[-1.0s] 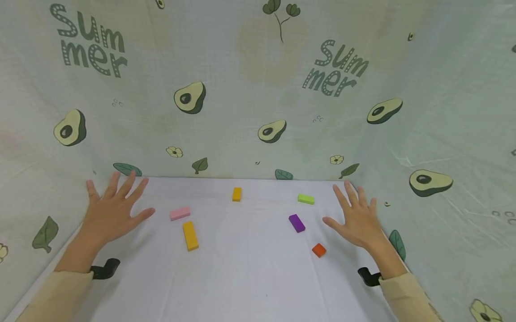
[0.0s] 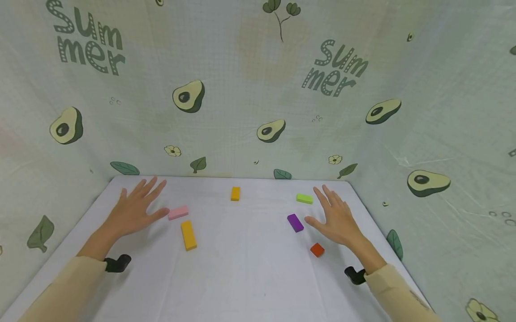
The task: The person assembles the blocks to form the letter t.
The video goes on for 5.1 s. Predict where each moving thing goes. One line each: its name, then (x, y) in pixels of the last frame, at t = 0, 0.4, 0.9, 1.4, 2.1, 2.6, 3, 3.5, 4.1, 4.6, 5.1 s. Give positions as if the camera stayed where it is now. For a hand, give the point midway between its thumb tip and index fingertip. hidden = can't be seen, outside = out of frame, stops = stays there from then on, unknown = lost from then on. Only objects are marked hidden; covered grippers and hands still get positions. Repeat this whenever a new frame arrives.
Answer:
left hand: (163, 198) (168, 199) (171, 201) (175, 205) (179, 210) stops
right hand: (314, 205) (308, 206) (305, 209) (302, 210) (298, 213) (297, 214) (297, 214) (295, 217) (297, 221) stops

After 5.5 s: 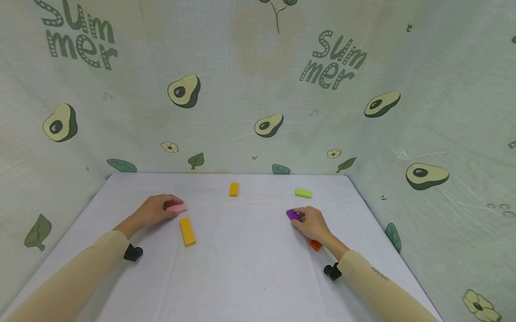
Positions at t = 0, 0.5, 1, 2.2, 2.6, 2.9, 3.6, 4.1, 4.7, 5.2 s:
pink block: (177, 208) (178, 207) (186, 204) (229, 209) (236, 212) stops
left hand: (177, 210) (178, 208) (187, 206) (232, 211) (239, 214) stops

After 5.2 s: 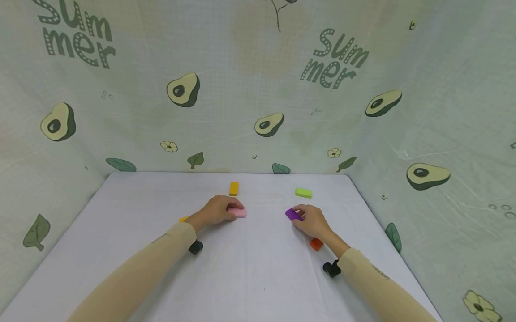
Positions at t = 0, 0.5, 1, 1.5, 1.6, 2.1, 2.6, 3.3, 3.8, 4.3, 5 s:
purple block: (293, 215) (293, 215) (293, 214) (289, 212) (286, 211) (276, 209) (270, 208) (260, 210) (257, 212) stops
right hand: (295, 218) (296, 218) (296, 217) (291, 215) (289, 214) (278, 212) (272, 210) (260, 212) (257, 213) stops

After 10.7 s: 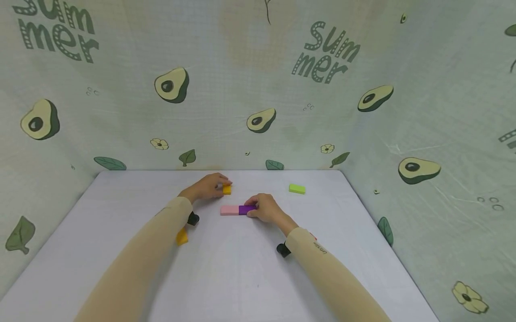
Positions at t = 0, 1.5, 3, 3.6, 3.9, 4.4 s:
short yellow block: (227, 189) (236, 194) (239, 198) stops
left hand: (227, 190) (237, 196) (241, 200) (240, 193) stops

